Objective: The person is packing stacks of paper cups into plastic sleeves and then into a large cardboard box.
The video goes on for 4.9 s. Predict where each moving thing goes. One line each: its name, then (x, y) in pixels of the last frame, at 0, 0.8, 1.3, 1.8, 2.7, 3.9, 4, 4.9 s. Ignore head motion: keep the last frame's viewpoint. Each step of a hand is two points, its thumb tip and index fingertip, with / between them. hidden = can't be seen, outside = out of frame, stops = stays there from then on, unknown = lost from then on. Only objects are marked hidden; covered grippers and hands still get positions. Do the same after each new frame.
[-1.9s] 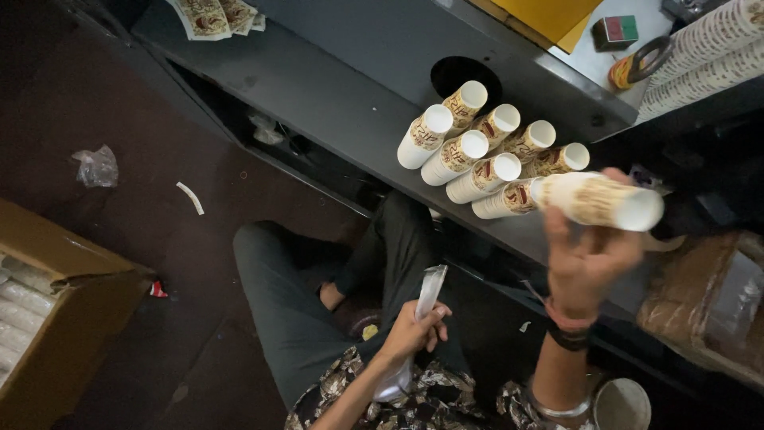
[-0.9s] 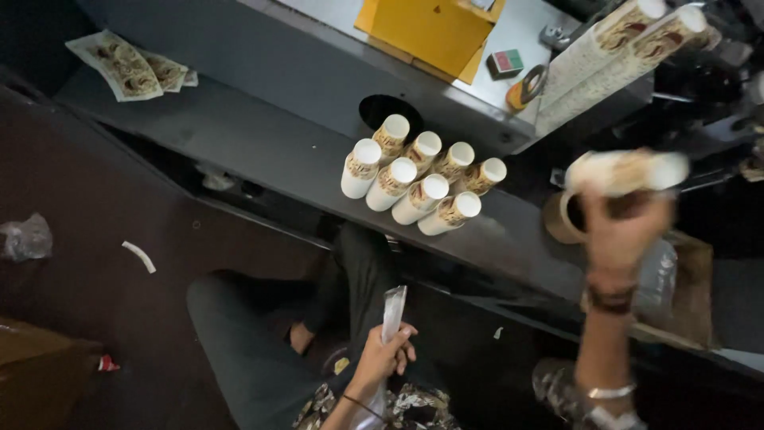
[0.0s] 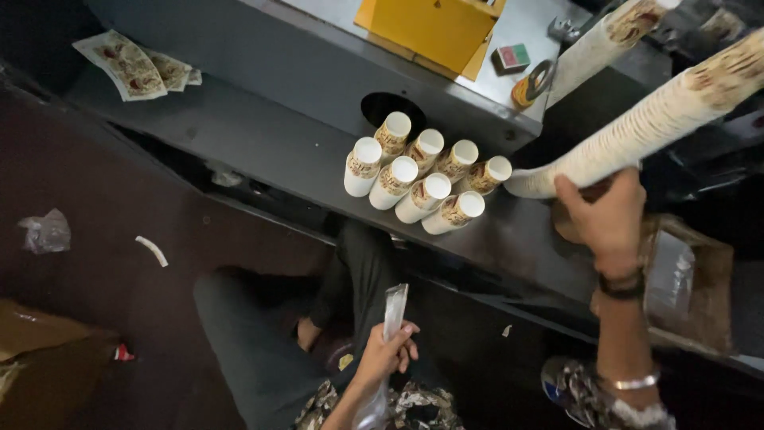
bundle of clear plastic sleeves: (389, 333) (391, 331) (390, 332) (395, 328) (464, 273) (386, 347) stops
tall stack of paper cups: (639, 129) (566, 198) (578, 202) (593, 189) (569, 225) (541, 212) (542, 213) hidden
left hand: (409, 323)/(416, 329) (409, 323)/(416, 329) (411, 325)/(417, 330) (415, 319)/(423, 321) (486, 270)/(483, 249) (403, 326)/(410, 328) stops
right hand: (556, 178)/(590, 158) (483, 234)/(508, 197) (496, 229)/(527, 188) (510, 223)/(543, 189) (532, 241)/(560, 226) (493, 232)/(525, 197) (497, 231)/(527, 197) (479, 256)/(506, 240)

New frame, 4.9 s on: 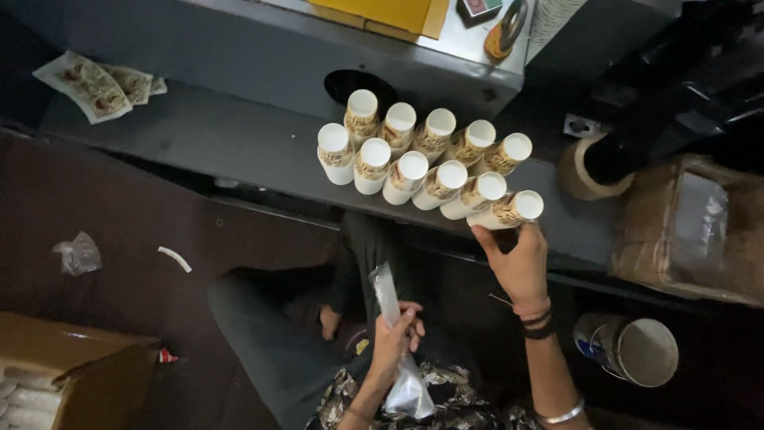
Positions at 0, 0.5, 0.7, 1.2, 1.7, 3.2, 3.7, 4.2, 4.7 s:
bundle of clear plastic sleeves: (395, 332) (392, 331) (391, 331) (393, 329) (394, 331) (361, 310) (316, 317) (316, 310) (312, 322)
short stack of paper cups: (507, 211) (514, 205) (540, 196) (538, 219) (537, 218) (505, 204) stops
clear plastic sleeve: hidden hidden hidden hidden hidden hidden (306, 351) outside (345, 393)
left hand: (412, 308)/(418, 308) (408, 307)/(416, 307) (407, 308)/(414, 308) (409, 307)/(415, 307) (411, 307)/(417, 308) (385, 331)/(371, 294) (347, 327)/(347, 326) (348, 313)/(355, 313) (352, 322)/(361, 314)
right hand: (475, 229)/(503, 208) (494, 215)/(521, 189) (523, 207)/(551, 176) (508, 229)/(544, 215) (515, 228)/(559, 198) (369, 318)/(380, 319) (353, 317)/(355, 320) (397, 350)/(398, 366) (374, 306)/(365, 299)

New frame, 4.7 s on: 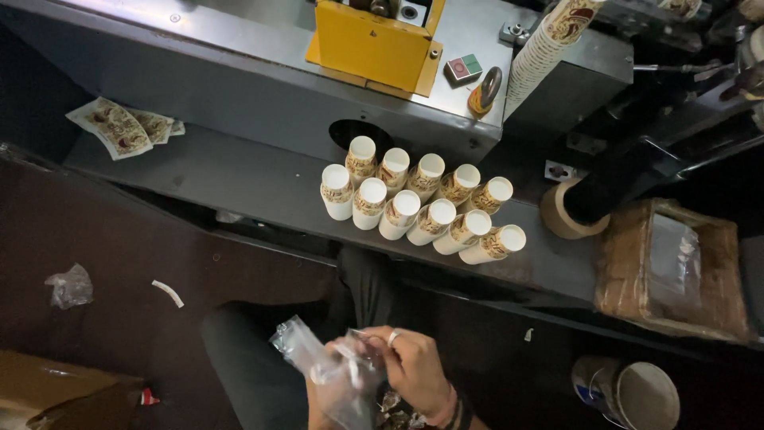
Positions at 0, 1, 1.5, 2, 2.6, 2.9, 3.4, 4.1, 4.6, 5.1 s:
bundle of clear plastic sleeves: (310, 356) (432, 301) (421, 295) (350, 354) (249, 407) outside (351, 356) (328, 374) (318, 384) (391, 390)
short stack of paper cups: (494, 245) (494, 245) (470, 315) (347, 419) outside outside outside hidden hidden hidden
clear plastic sleeve: (350, 380) (522, 306) (479, 324) outside outside outside outside hidden hidden hidden
clear plastic sleeve: hidden hidden hidden hidden hidden hidden hidden (374, 394) (294, 373) (391, 423)
left hand: (350, 358)/(359, 350) (472, 311)/(471, 311) (447, 290)/(448, 291) (365, 377)/(366, 365) (237, 396)/(250, 386) outside (360, 392)/(345, 357) (338, 359)/(349, 360) (342, 382)/(351, 384) (394, 408)/(396, 402)
right hand: (372, 337)/(364, 331) (510, 292)/(502, 297) (476, 279)/(482, 272) (404, 331)/(395, 335) (411, 313)/(404, 307) (417, 275)/(409, 284) (359, 351)/(365, 339) (377, 362)/(378, 380) (368, 350)/(360, 353) (389, 415)/(386, 414)

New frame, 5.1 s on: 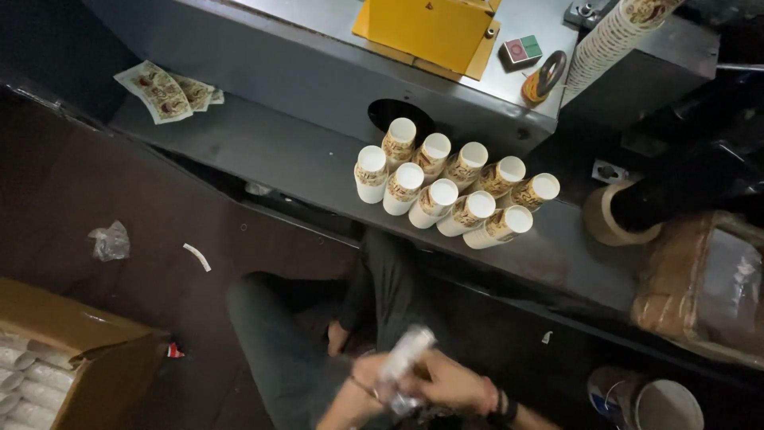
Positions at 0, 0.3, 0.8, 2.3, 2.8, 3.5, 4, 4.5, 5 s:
bundle of clear plastic sleeves: (402, 361) (401, 324) (433, 280) hidden (417, 356) stops
tall stack of paper cups: (609, 42) (609, 42) (609, 42) (609, 42) (626, 88) (555, 224) (558, 218) (622, 226) (546, 248)
short stack of paper cups: (498, 228) (498, 228) (495, 268) hidden hidden hidden hidden hidden hidden
clear plastic sleeve: (400, 392) (441, 373) (497, 266) hidden hidden hidden hidden hidden hidden
left hand: (404, 378)/(406, 373) (435, 349)/(439, 348) (463, 268)/(462, 268) (333, 349)/(347, 336) (432, 343)/(438, 342) stops
right hand: (398, 384)/(395, 382) (469, 354)/(465, 354) (496, 263)/(505, 251) (610, 143)/(627, 123) (553, 159)/(586, 139) (507, 248)/(527, 220) (503, 241)/(523, 217) (560, 244)/(606, 206) (514, 263)/(553, 224)

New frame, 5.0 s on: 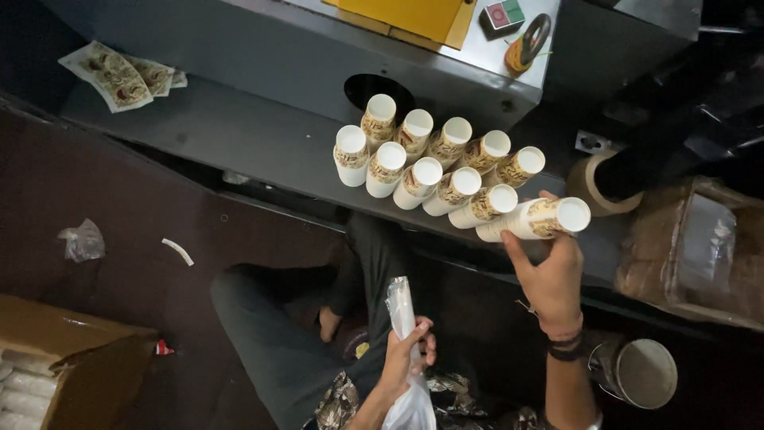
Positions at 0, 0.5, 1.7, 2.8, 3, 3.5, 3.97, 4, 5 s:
tall stack of paper cups: (537, 220) (557, 211) hidden hidden hidden hidden hidden hidden hidden
short stack of paper cups: hidden (516, 219) (516, 219) (516, 219) (541, 214) (632, 218) (545, 234) (546, 233) (524, 223)
short stack of paper cups: hidden hidden (562, 206) (551, 170) stops
right hand: (504, 236)/(541, 194) (516, 229)/(556, 188) (533, 221)/(560, 200) (528, 225)/(563, 190) (523, 220)/(548, 195) (600, 227)/(629, 197) (520, 242)/(553, 227) (520, 242)/(556, 225) (495, 235)/(522, 222)

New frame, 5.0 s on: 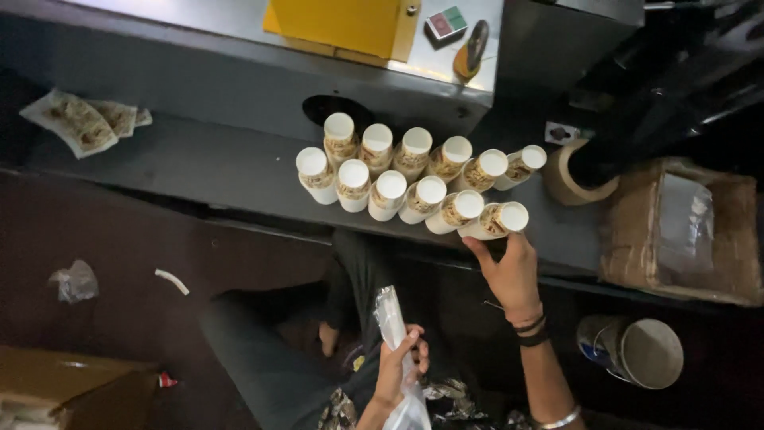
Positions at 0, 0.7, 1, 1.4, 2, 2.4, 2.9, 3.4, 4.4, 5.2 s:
bundle of clear plastic sleeves: (398, 346) (354, 338) (323, 335) (319, 344) (315, 337) (305, 345) (342, 345) (390, 301) (341, 328) outside
short stack of paper cups: (494, 222) (480, 224) (480, 224) (480, 224) (480, 224) (480, 224) (480, 224) (480, 224) hidden outside
clear plastic sleeve: hidden hidden hidden (337, 345) (350, 376) (273, 383) (370, 386) (447, 313) (384, 348) outside
left hand: (413, 328)/(419, 328) (367, 345)/(357, 324) (353, 352)/(335, 316) (341, 344)/(343, 341) (332, 342)/(341, 337) (341, 339)/(347, 334) (362, 355)/(366, 354) (430, 313)/(438, 309) (362, 345)/(370, 344) outside
right hand: (467, 238)/(493, 221) (372, 342)/(370, 325) (337, 342)/(339, 344) (341, 339)/(340, 321) (350, 348)/(350, 363) (334, 336)/(323, 330) (365, 360)/(374, 367) (472, 296)/(466, 295) (396, 259)/(387, 270) (417, 245)/(405, 243)

